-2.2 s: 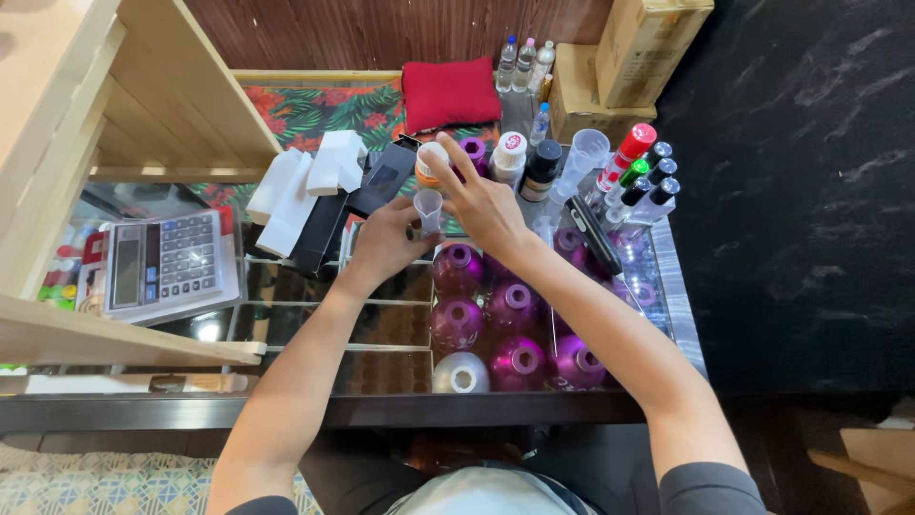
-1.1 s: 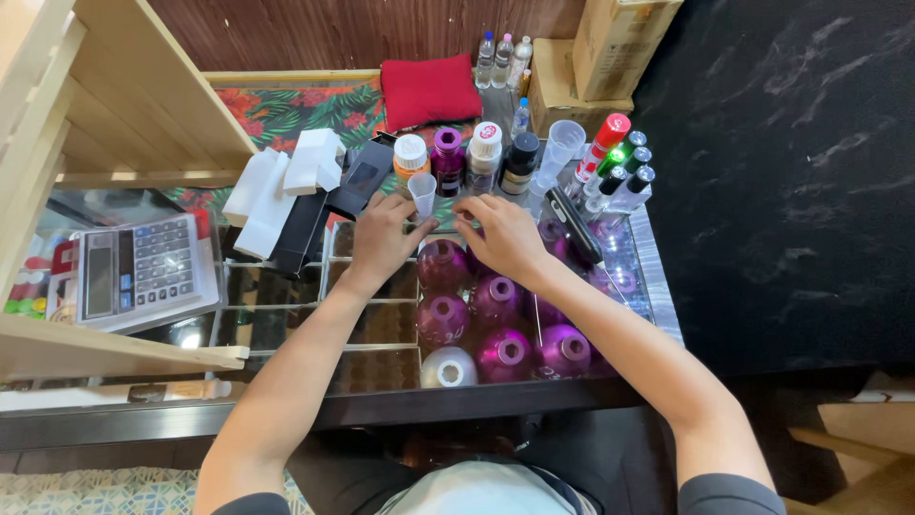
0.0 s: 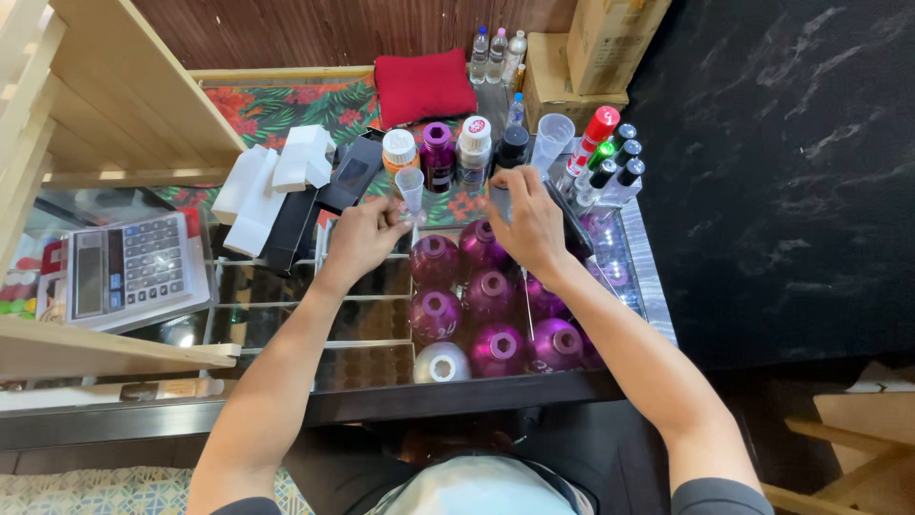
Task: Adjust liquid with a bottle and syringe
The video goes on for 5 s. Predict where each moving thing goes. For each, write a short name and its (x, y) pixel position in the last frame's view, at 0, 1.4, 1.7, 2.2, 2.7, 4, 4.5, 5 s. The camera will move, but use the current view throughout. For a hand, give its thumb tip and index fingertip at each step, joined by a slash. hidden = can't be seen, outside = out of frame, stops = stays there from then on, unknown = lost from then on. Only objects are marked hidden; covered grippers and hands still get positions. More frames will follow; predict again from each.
small clear measuring cylinder: (410, 193) (408, 191) (408, 191) (408, 191) (408, 191) (459, 194) (497, 178) (480, 188)
large clear measuring cylinder: (548, 147) (457, 227) (449, 234) (444, 233) (415, 231) (428, 237) (436, 222) (440, 223)
small clear funnel: (555, 129) (469, 202) (468, 214) (493, 191) (495, 204) hidden hidden hidden
left hand: (405, 230)/(393, 227) (461, 266)/(441, 233) (453, 264)/(422, 252) (451, 260)/(417, 252) (428, 263)/(416, 234) (452, 266)/(448, 223) (450, 240)/(439, 199) (444, 235)/(443, 201)
right hand: (482, 200)/(496, 182) (476, 221)/(472, 202) (469, 237)/(468, 204) (496, 196)/(503, 173) (484, 203)/(488, 188) (452, 208)/(467, 167) (493, 189)/(496, 157) (487, 196)/(484, 169)

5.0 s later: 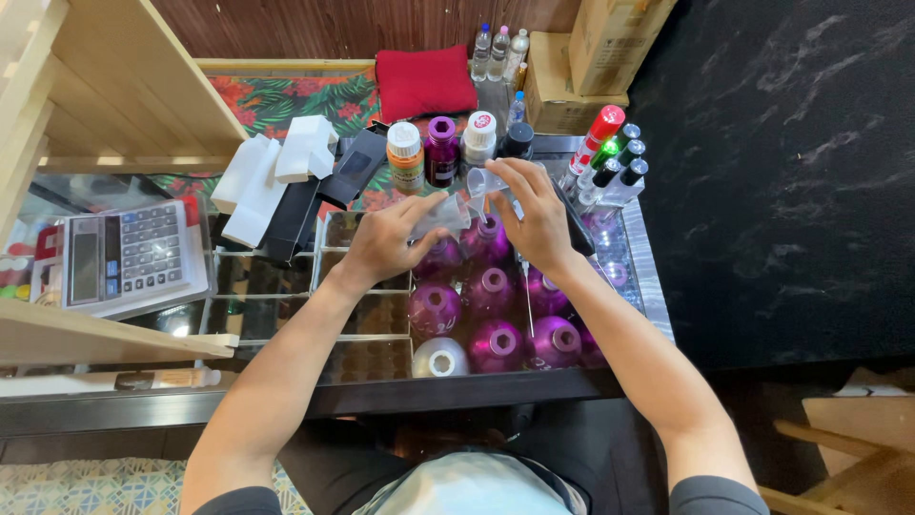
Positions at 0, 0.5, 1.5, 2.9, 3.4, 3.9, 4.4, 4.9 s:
small clear measuring cylinder: (488, 182) (485, 184) (479, 189) (476, 192) stops
right hand: (492, 191)/(489, 164) (494, 190)/(487, 167) (493, 190)/(481, 170) (491, 192)/(479, 172) (491, 193)/(479, 172) (489, 193)/(477, 175) (491, 192)/(475, 174) (485, 195)/(468, 184)

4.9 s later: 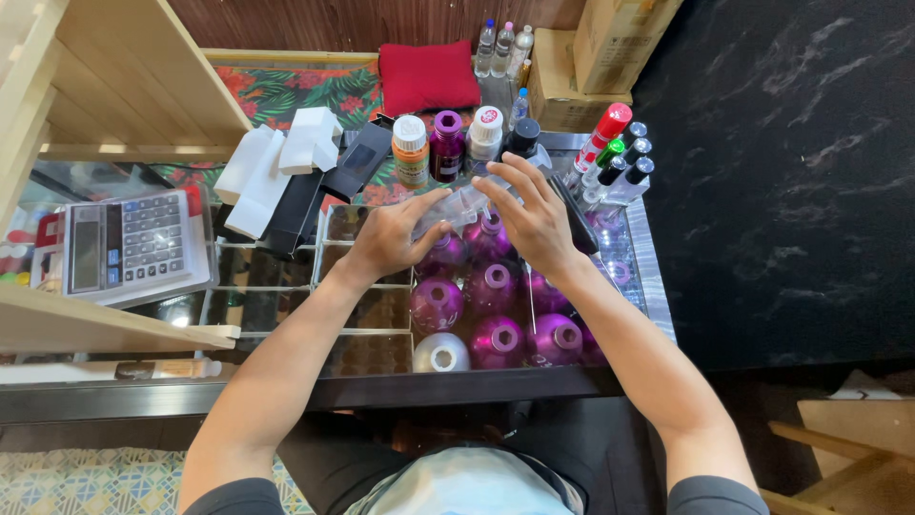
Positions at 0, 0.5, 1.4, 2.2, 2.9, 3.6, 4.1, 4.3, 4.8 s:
small clear measuring cylinder: (480, 190) (478, 192) (487, 183) (492, 187) (486, 190) (457, 204) (436, 195) (430, 192) (429, 190)
large clear measuring cylinder: (448, 213) (447, 213) (434, 198) (410, 189) (384, 161) stops
left hand: (449, 224)/(452, 190) (448, 223)/(452, 190) (442, 211)/(439, 166) (424, 224)/(394, 212) (402, 194)/(383, 212) (456, 233)/(444, 217) (436, 224)/(424, 213) (434, 220)/(420, 208) (433, 221)/(417, 215)
right hand: (491, 191)/(474, 179) (494, 194)/(467, 191) (493, 190)/(491, 168) (481, 194)/(498, 165) (475, 200)/(490, 169) (454, 230)/(468, 183) (508, 202)/(507, 185) (496, 195)/(505, 176) (451, 151)/(443, 117)

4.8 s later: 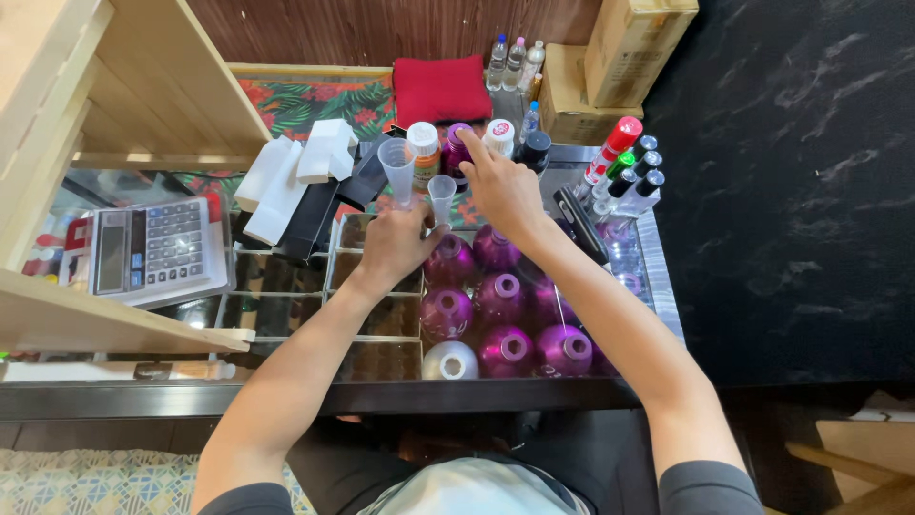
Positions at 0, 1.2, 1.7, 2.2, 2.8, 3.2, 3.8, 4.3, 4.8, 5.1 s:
small clear measuring cylinder: (442, 200) (454, 182) stops
purple metal bottle: (456, 153) (481, 228) (481, 235) stops
purple bottle cap: (459, 134) (488, 208) (488, 218) stops
left hand: (445, 230)/(429, 224) (481, 259)/(470, 216) (488, 267)/(473, 227) (485, 269)/(474, 227) (486, 269)/(473, 231) stops
right hand: (465, 162)/(457, 129) (475, 223)/(497, 190) (471, 230)/(489, 201) (472, 228)/(483, 200) (483, 227)/(474, 198) (491, 227)/(477, 195) (490, 225)/(483, 195) (479, 230)/(492, 186) (492, 226)/(482, 193) (490, 222)/(482, 218)

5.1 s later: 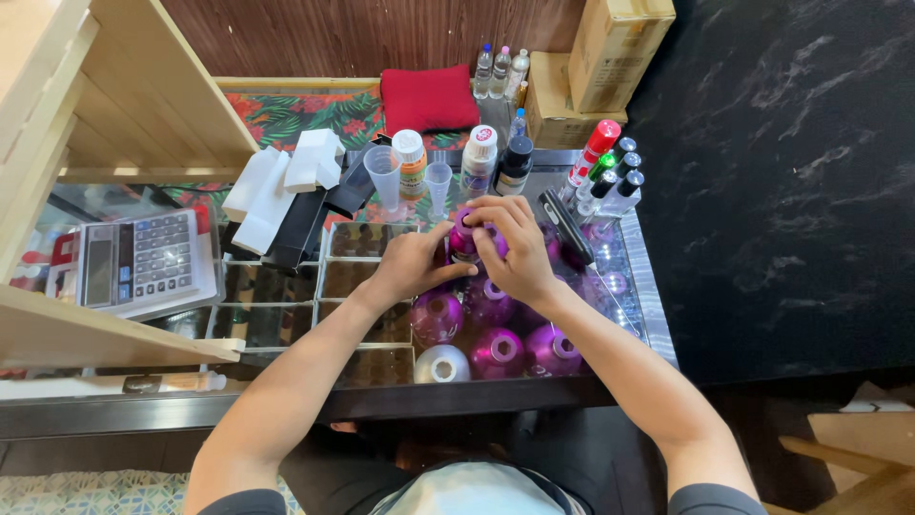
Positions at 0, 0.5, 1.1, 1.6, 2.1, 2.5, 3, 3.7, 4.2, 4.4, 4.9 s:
purple bottle cap: (466, 219) (468, 217) (492, 212) (488, 223) (488, 223) (488, 223) (488, 223) hidden hidden hidden hidden
clear syringe with long needle: hidden hidden hidden (528, 216) (530, 208) (543, 187) (553, 175) (546, 184) (532, 193) stops
left hand: (476, 274)/(454, 236) (477, 276)/(455, 237) (478, 273)/(457, 234) (476, 274)/(457, 235) (476, 274)/(464, 225) (479, 266)/(466, 215) (468, 262)/(461, 214) (466, 271)/(466, 216) (465, 267)/(466, 222) stops
right hand: (474, 225)/(466, 222) (465, 231)/(472, 224) (485, 228)/(497, 212) (504, 219)/(521, 201) (526, 214)/(539, 199) (560, 173)/(559, 156) (582, 162)/(572, 148) (582, 167)/(560, 158) (565, 173)/(535, 172) (564, 176)/(533, 177) (567, 179)/(533, 184)

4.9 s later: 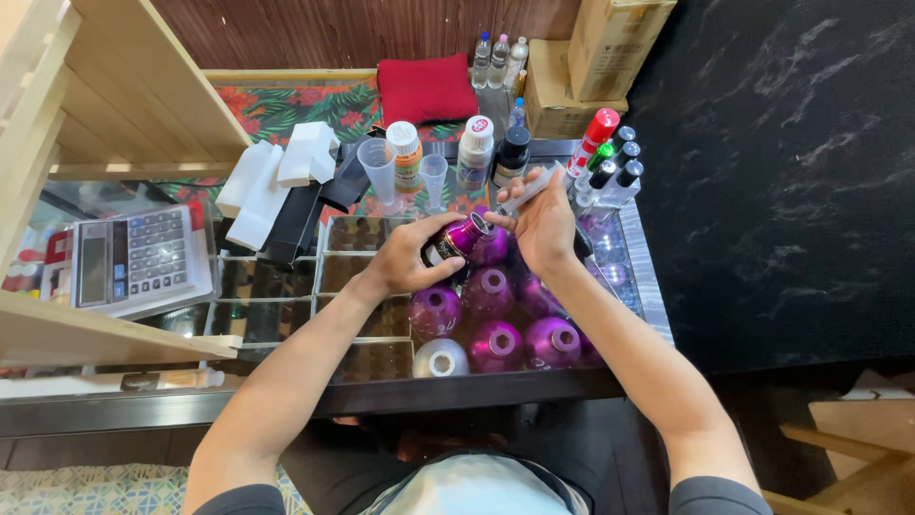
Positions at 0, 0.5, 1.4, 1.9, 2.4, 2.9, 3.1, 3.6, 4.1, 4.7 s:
clear syringe with long needle: (528, 192) (527, 194) (530, 195) (530, 198) (531, 201) (533, 200) (533, 200) (535, 197) (530, 190) (559, 173)
right hand: (565, 170)/(530, 176) (566, 172)/(530, 180) (573, 169)/(530, 184) (581, 170)/(532, 185) (584, 171)/(533, 189) (589, 171)/(534, 193) (591, 171)/(535, 194) (593, 170)/(535, 193) (552, 168)/(540, 164) (580, 159)/(567, 157)

